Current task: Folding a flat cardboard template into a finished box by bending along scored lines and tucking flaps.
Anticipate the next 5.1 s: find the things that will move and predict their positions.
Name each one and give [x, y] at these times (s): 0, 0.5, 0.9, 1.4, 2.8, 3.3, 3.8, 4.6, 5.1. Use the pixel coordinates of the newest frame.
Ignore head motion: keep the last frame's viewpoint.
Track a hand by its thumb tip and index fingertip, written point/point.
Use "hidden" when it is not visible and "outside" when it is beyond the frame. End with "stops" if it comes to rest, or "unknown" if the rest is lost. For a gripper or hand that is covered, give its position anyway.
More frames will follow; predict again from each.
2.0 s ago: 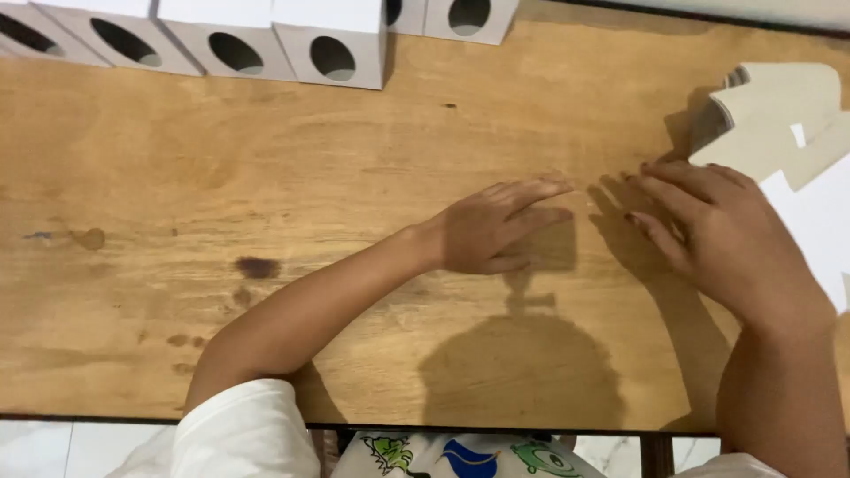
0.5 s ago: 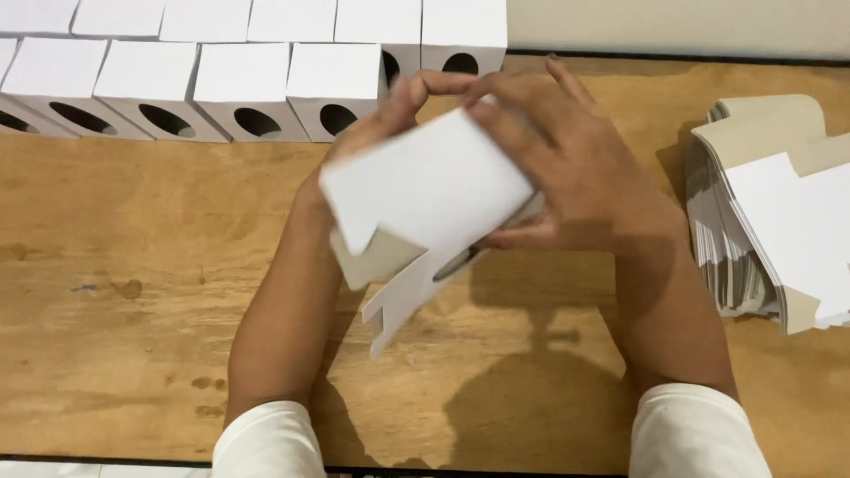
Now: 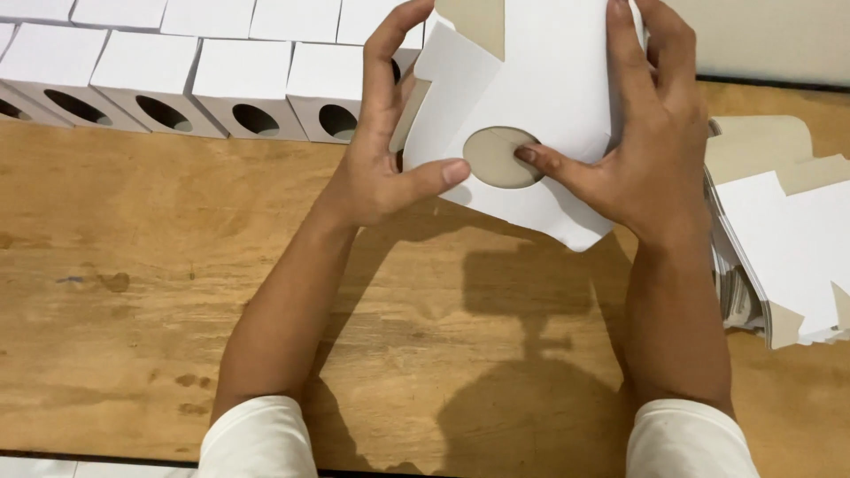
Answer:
white cardboard box template with oval window: [518, 106] [525, 145] [507, 167] [517, 161] [490, 122] [482, 155] [472, 137] [493, 90] [540, 116]
left hand: [467, 162]/[422, 7] [434, 148]/[383, 21] [387, 167]/[404, 126] [378, 169]/[451, 109] [452, 176]/[496, 166] [451, 181]/[462, 176] [472, 179]/[473, 175] [402, 75]/[369, 137] [447, 121]/[442, 117]
right hand: [514, 145]/outside [542, 166]/[578, 41] [555, 170]/[575, 50] [538, 177]/[567, 67] [502, 170]/[509, 144] [507, 159]/[506, 162] [552, 122]/[541, 133] [615, 84]/[618, 67] [585, 90]/[596, 96]

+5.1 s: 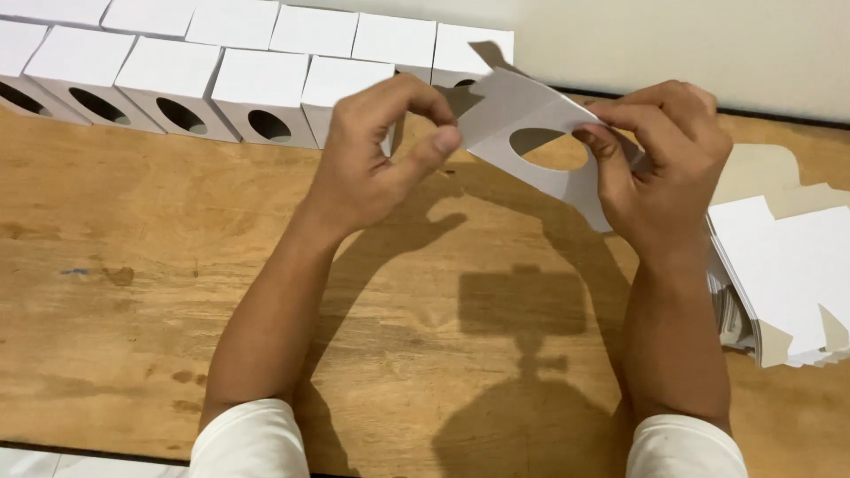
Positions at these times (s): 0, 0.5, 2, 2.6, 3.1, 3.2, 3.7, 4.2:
white cardboard box template with oval window: [542, 133] [522, 120] [517, 93] stops
left hand: [456, 131]/[451, 129] [502, 189]/[520, 159] [513, 167]/[529, 138] [512, 166]/[523, 140] [505, 171]/[521, 141] [506, 163]/[520, 145] [508, 168]/[518, 153] [509, 173]/[521, 164]
right hand: [584, 111]/[594, 117] [536, 140]/[538, 136] [560, 126]/[565, 136] [580, 109]/[566, 132] [590, 105]/[573, 125] [594, 102]/[584, 123] [611, 104]/[590, 122] [638, 117]/[603, 128]

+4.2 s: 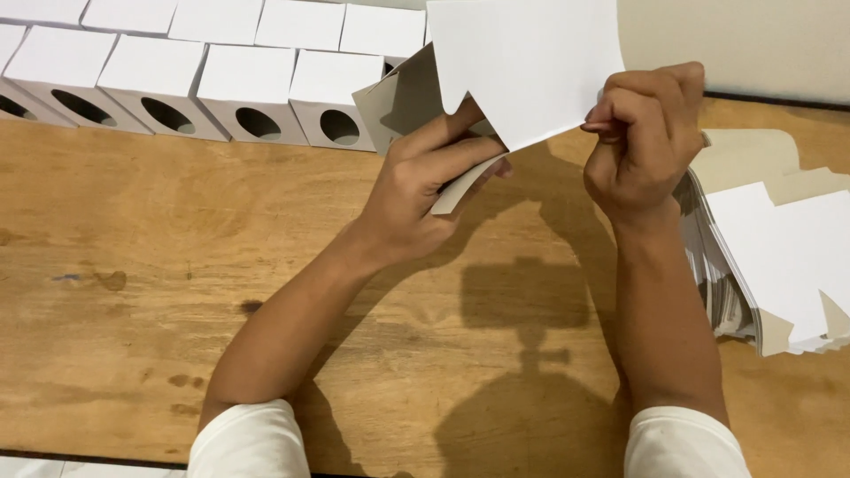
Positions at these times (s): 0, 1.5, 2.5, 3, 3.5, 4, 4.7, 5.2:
white cardboard box template with oval window: [511, 80] [490, 94] [486, 99] [478, 107] [481, 104] [479, 94] [483, 90] [483, 88]
left hand: [503, 168]/[515, 158] [511, 286]/[530, 162] [481, 203]/[500, 194] [477, 194]/[495, 197] [459, 208]/[508, 181] [450, 213]/[504, 171] [458, 219]/[506, 177] [464, 203]/[512, 163]
right hand: [635, 107]/[600, 120] [607, 93]/[602, 121] [625, 107]/[592, 134] [636, 113]/[599, 139] [602, 116]/[584, 142] [580, 122]/[565, 147] [584, 132]/[557, 153] [575, 134]/[549, 156]

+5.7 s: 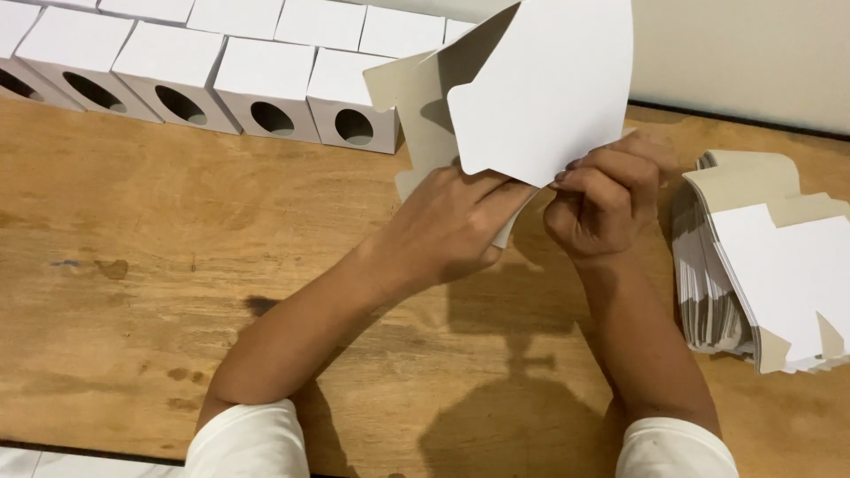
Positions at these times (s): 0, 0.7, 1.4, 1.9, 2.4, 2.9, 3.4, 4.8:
white cardboard box template with oval window: [518, 100] [535, 112] [556, 110] [548, 120] [535, 134] [527, 153] [535, 148] [534, 159]
left hand: [485, 217]/[537, 186] [522, 249]/[534, 203] [518, 202]/[518, 210] [525, 270]/[555, 182] [501, 246]/[502, 241] [493, 234]/[485, 235] [499, 228]/[478, 237] [531, 225]/[550, 192]
right hand: [582, 149]/[565, 186] [597, 160]/[581, 193] [622, 118]/[648, 114] [628, 115]/[622, 138] [645, 130]/[651, 135] [680, 130]/[641, 145] [650, 126]/[620, 157] [626, 139]/[612, 167]

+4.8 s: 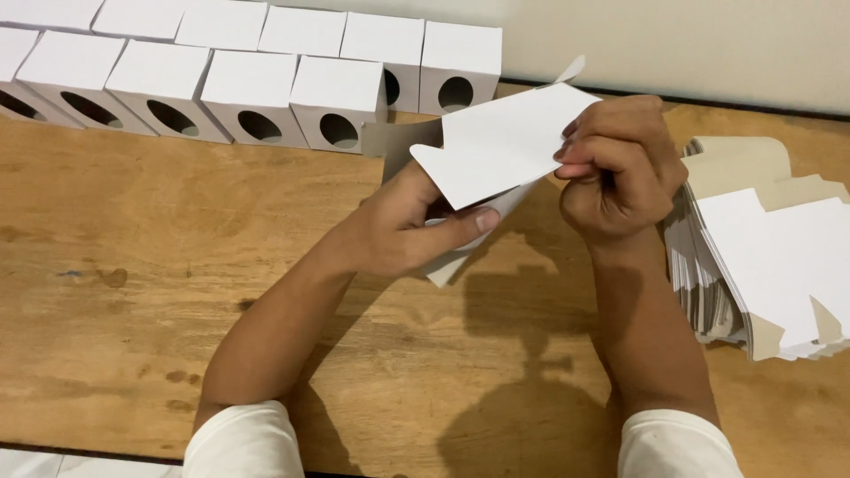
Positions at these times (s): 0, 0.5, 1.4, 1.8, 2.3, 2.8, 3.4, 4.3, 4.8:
white cardboard box template with oval window: [494, 153] [497, 105] [490, 97] [519, 116] [503, 119] [500, 136] [551, 128] [516, 175] [501, 168]
left hand: [493, 217]/[511, 184] [492, 196]/[514, 177] [476, 206]/[469, 207] [468, 235]/[441, 245] [470, 230]/[465, 222] [492, 223]/[528, 174] [504, 130]/[510, 130] [469, 224]/[484, 171] [481, 217]/[466, 160]
right hand: [582, 128]/[573, 157] [513, 156]/[523, 158] [514, 190]/[533, 165] [560, 145]/[565, 145] [461, 203]/[458, 200] [508, 180]/[543, 68] [589, 162]/[619, 120] [504, 250]/[555, 178] [544, 205]/[531, 197]

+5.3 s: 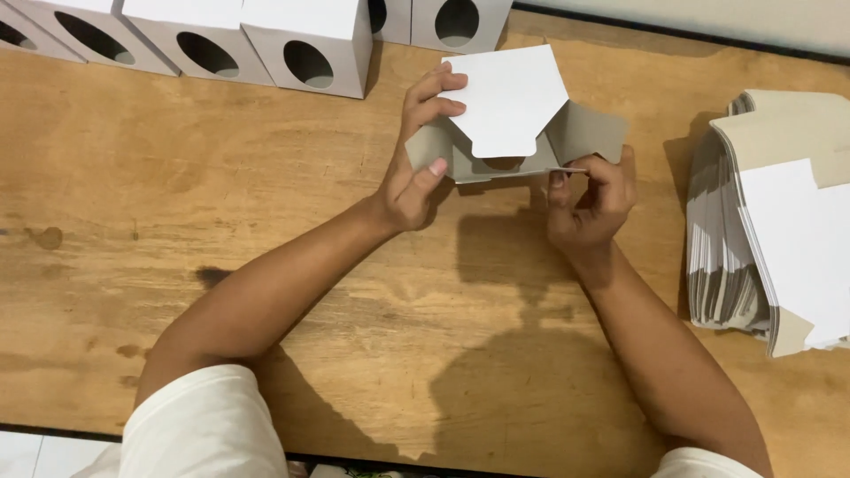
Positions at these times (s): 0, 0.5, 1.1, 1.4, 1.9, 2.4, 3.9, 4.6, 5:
white cardboard box template with oval window: [509, 119] [502, 118] [532, 140] [535, 136] [533, 138] [526, 144] [541, 155] [532, 144] [526, 139]
left hand: [441, 159]/[459, 115] [453, 145]/[451, 120] [506, 191]/[477, 98] [497, 201]/[504, 173] [493, 199]/[487, 179] [496, 211]/[489, 188] [509, 231]/[515, 211] [496, 216]/[496, 197] [485, 208]/[485, 189]
right hand: [565, 169]/[571, 168] [538, 176]/[572, 176] [553, 171]/[555, 155] [556, 167]/[555, 152] [579, 164]/[570, 165] [559, 177]/[550, 179] [521, 205]/[510, 227] [546, 178]/[537, 189] [546, 171]/[548, 172]

